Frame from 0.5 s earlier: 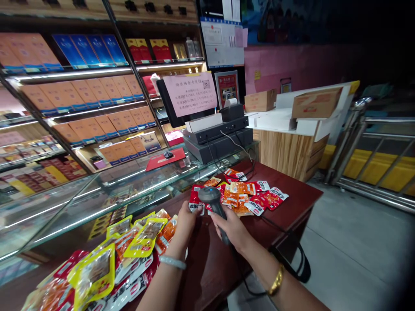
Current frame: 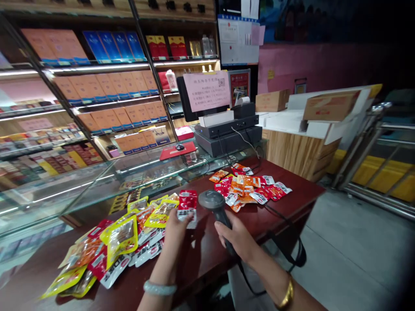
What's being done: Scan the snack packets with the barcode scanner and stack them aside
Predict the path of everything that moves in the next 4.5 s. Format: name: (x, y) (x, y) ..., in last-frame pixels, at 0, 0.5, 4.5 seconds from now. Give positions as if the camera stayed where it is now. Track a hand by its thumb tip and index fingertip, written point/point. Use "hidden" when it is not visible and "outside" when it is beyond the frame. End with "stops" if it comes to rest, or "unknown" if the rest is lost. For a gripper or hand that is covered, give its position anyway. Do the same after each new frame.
handheld barcode scanner: (217, 211) (232, 219) (251, 224)
red and white snack packet: (187, 207) (161, 219) (161, 219)
left hand: (189, 214)/(186, 209) (194, 208)/(192, 206) (225, 220)/(216, 218)
right hand: (209, 222)/(217, 225) (227, 233)/(230, 231) (246, 239)/(247, 236)

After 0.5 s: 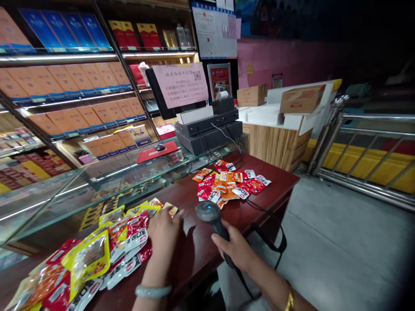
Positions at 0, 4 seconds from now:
handheld barcode scanner: (214, 220) (234, 223)
left hand: (177, 213)/(175, 210) (210, 221)/(200, 220)
right hand: (209, 236)/(213, 233) (228, 239)/(230, 235)

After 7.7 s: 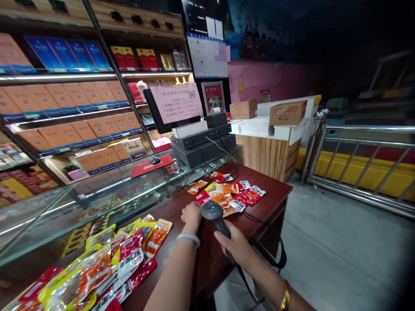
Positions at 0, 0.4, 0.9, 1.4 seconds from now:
handheld barcode scanner: (217, 219) (219, 215) (215, 213) (203, 229)
red and white snack packet: (202, 198) (204, 196) (190, 207) (172, 221)
left hand: (200, 206)/(201, 207) (204, 197)/(199, 201) unknown
right hand: (209, 231)/(213, 229) (213, 227)/(216, 228) (207, 226)/(213, 227) (196, 245)/(203, 244)

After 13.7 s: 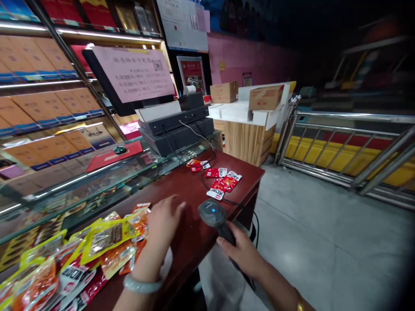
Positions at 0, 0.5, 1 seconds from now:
red and white snack packet: (218, 189) (220, 188) (189, 202)
left hand: (177, 205)/(175, 198) (214, 196)/(216, 189) (190, 207)/(188, 209)

